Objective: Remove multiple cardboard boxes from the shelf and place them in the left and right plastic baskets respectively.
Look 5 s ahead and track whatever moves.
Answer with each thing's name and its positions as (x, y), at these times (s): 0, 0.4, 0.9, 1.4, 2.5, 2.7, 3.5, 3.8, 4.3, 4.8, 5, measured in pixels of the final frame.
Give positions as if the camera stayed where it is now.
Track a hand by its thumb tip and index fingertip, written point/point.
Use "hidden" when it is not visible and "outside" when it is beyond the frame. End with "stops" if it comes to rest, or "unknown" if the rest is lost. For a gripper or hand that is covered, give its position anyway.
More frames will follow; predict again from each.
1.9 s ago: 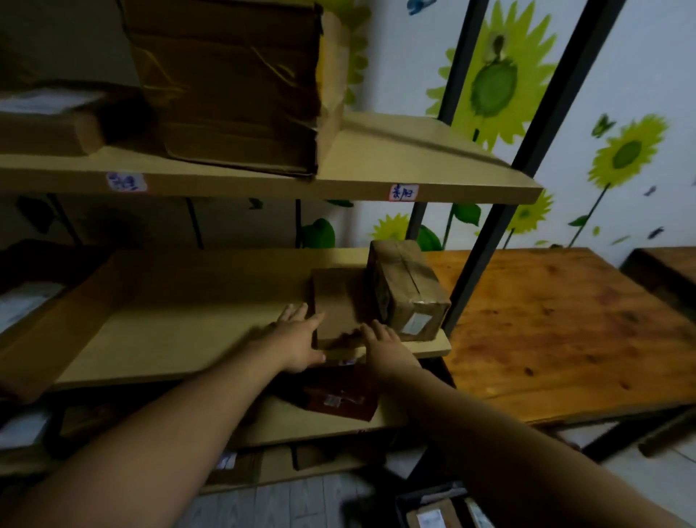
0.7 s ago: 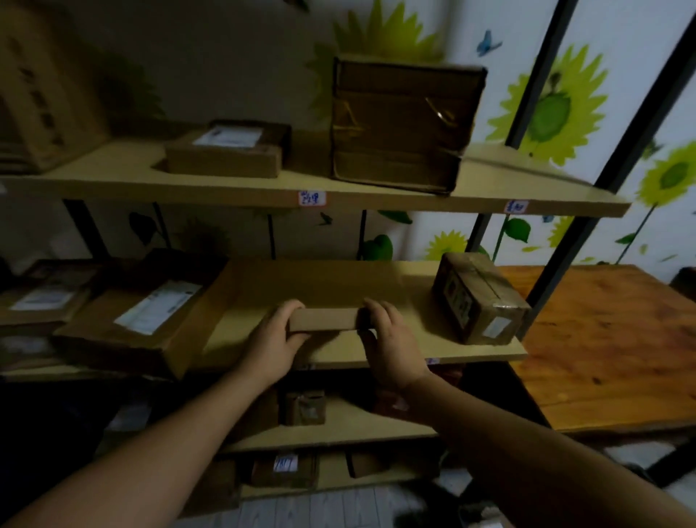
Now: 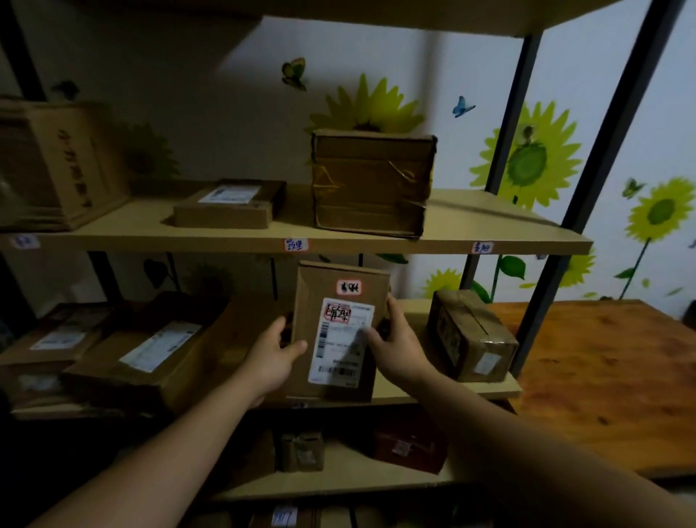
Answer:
flat cardboard mailer box: (338, 332) (330, 352) (329, 344) (331, 329) outside outside outside outside outside outside outside
left hand: (304, 338)/(283, 311) (294, 348)/(293, 314) (285, 336)/(275, 301) (300, 375)/(282, 332) outside outside outside outside outside outside outside
right hand: (361, 325)/(382, 287) (371, 330)/(392, 291) (378, 345)/(385, 317) (361, 380)/(369, 353) outside outside outside outside outside outside outside

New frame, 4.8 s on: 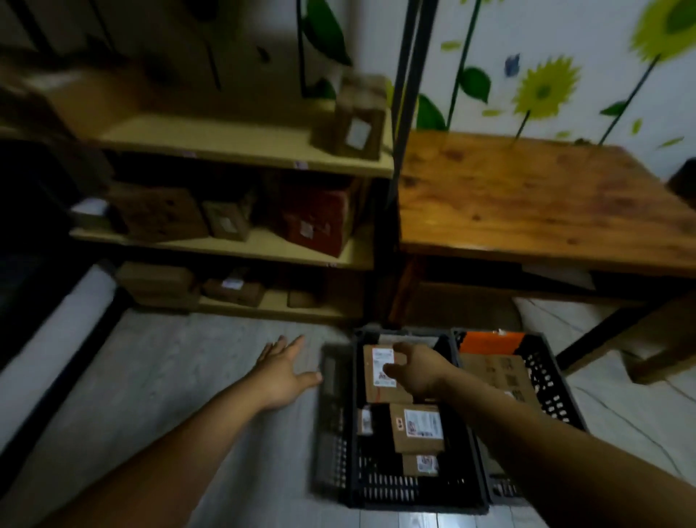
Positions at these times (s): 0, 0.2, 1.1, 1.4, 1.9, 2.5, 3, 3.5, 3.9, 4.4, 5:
taped oblong box with blue-marked label: (360, 116) (360, 116) (360, 116) (359, 107) (315, 115) (249, 126) (241, 78) (240, 86) (241, 67) (208, 77) (192, 34)
left hand: (321, 369)/(299, 326) (257, 303)/(237, 255) (279, 83)/(274, 58) (315, 81)/(317, 69) (291, 98)/(290, 103) (203, 108)/(216, 117) (191, 74)/(207, 94) (175, 68)/(188, 65) (163, 41)/(172, 53) (142, 19)/(130, 17) (126, 71)/(146, 42)
right hand: (384, 364)/(390, 351) (345, 289)/(353, 276) (341, 102)/(363, 87) (347, 111)/(370, 100) (308, 112)/(315, 103) (201, 137)/(256, 115) (230, 65)/(248, 78) (234, 57)/(282, 58) (253, 46)/(274, 69) (225, 51)/(232, 78) (198, 86)/(200, 58)

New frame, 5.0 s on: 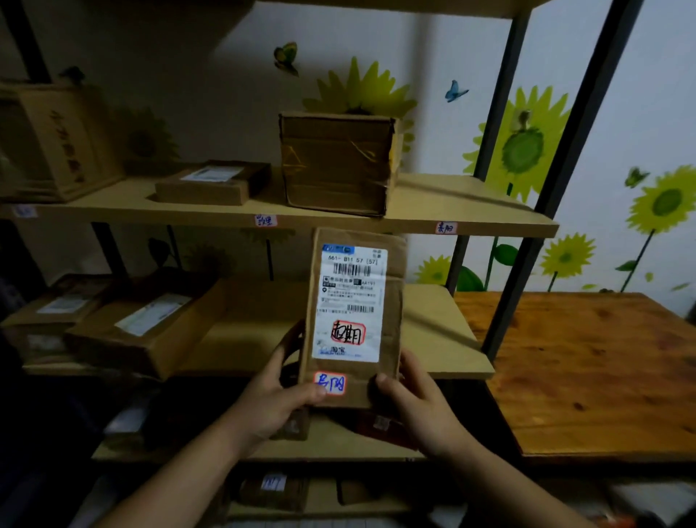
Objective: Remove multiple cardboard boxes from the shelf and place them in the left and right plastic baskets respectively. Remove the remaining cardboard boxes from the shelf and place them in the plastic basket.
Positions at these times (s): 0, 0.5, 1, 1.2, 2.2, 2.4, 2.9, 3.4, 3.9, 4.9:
taped oblong box with blue-marked label: (355, 318) (438, 347) outside outside outside outside outside outside outside outside
left hand: (333, 402)/(314, 334) (431, 451)/(398, 372) outside outside outside outside outside outside outside outside
right hand: (377, 381)/(375, 350) (477, 427)/(471, 393) outside outside outside outside outside outside outside outside

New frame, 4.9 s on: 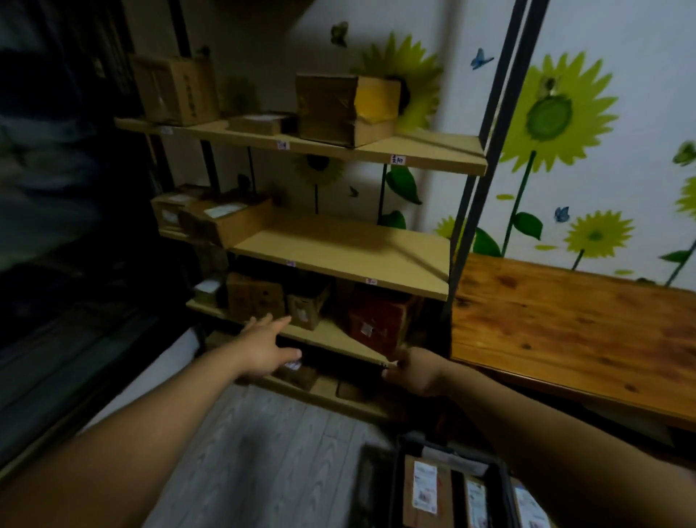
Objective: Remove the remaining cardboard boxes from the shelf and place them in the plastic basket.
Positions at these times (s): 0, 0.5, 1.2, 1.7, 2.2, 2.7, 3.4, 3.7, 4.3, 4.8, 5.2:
large red and brown carton: (381, 320) (381, 320) (375, 333) (368, 341) (351, 356) (343, 377) (352, 355) (350, 349) (352, 343) (352, 350) (341, 364)
left hand: (301, 349)/(290, 311) (339, 299)/(336, 285) (358, 294)/(350, 293) (334, 343)/(327, 325) (321, 347)/(319, 337) (343, 337)/(334, 322) (331, 313)/(322, 319) (334, 315)/(326, 315) (326, 331)/(308, 330) (324, 347)/(310, 343) (302, 385)/(285, 364)
right hand: (382, 371)/(381, 366) (381, 310)/(388, 309) (381, 313)/(407, 307) (348, 354)/(390, 345) (338, 359)/(379, 355) (354, 351)/(378, 360) (374, 348)/(386, 352) (374, 345)/(385, 349) (387, 345)/(398, 358) (373, 356)/(387, 359) (372, 401)/(384, 392)

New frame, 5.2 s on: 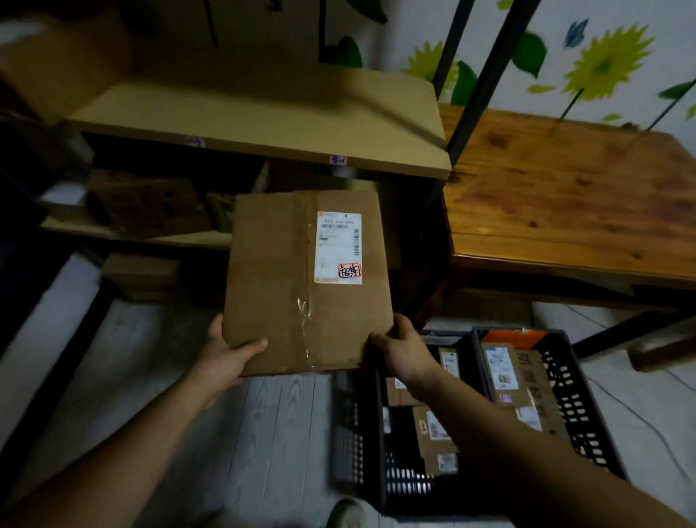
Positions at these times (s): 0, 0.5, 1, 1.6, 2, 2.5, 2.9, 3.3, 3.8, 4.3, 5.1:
large red and brown carton: (309, 281) (316, 322) (605, 521) outside outside (584, 393) (579, 376) (589, 381) (593, 380) (593, 376) (593, 369)
left hand: (268, 340)/(233, 309) (224, 519)/(136, 419) outside outside outside/(654, 425) (586, 436)/(543, 407) (582, 415)/(546, 387) (590, 420)/(550, 391) (587, 417)/(551, 391) (597, 418)/(569, 383) (542, 440)/(481, 381)
right hand: (372, 338)/(382, 319) (435, 524)/(449, 440) outside outside outside (642, 434)/(641, 401) (628, 416)/(635, 390) (637, 419)/(646, 395) (646, 425)/(653, 400) (644, 419)/(646, 391) (621, 415)/(601, 373)

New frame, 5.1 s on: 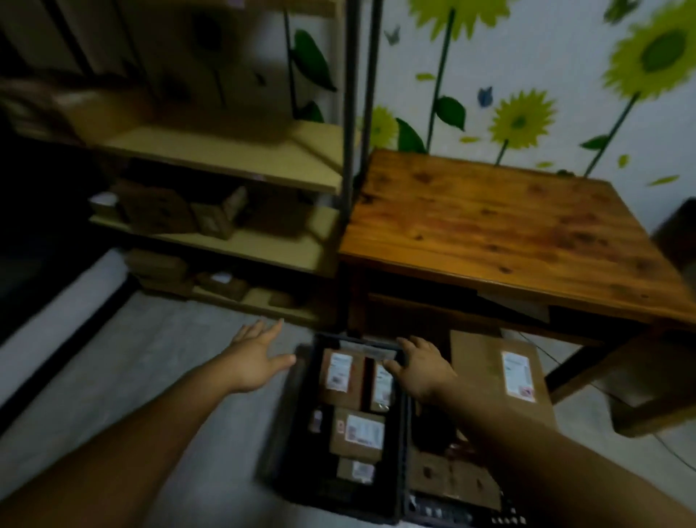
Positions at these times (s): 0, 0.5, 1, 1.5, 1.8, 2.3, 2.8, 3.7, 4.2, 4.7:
small brown box with round stamp: (219, 211) (219, 211) (219, 211) (215, 217) (226, 222) (240, 225) (241, 233) (210, 233) (139, 191) (99, 187)
left hand: (294, 352)/(276, 313) (129, 227)/(119, 205) (109, 176)/(110, 157) (179, 201)/(191, 186) (199, 208)/(202, 199) (211, 229)/(217, 217) (204, 227)/(206, 220) (150, 244)/(161, 218) (34, 228)/(41, 183) outside
right hand: (383, 358)/(398, 337) (224, 241)/(239, 229) (173, 191)/(198, 185) (200, 208)/(211, 198) (208, 220)/(223, 207) (210, 227)/(229, 222) (221, 236)/(238, 231) (167, 243)/(191, 229) (59, 223)/(102, 191) outside/(22, 225)

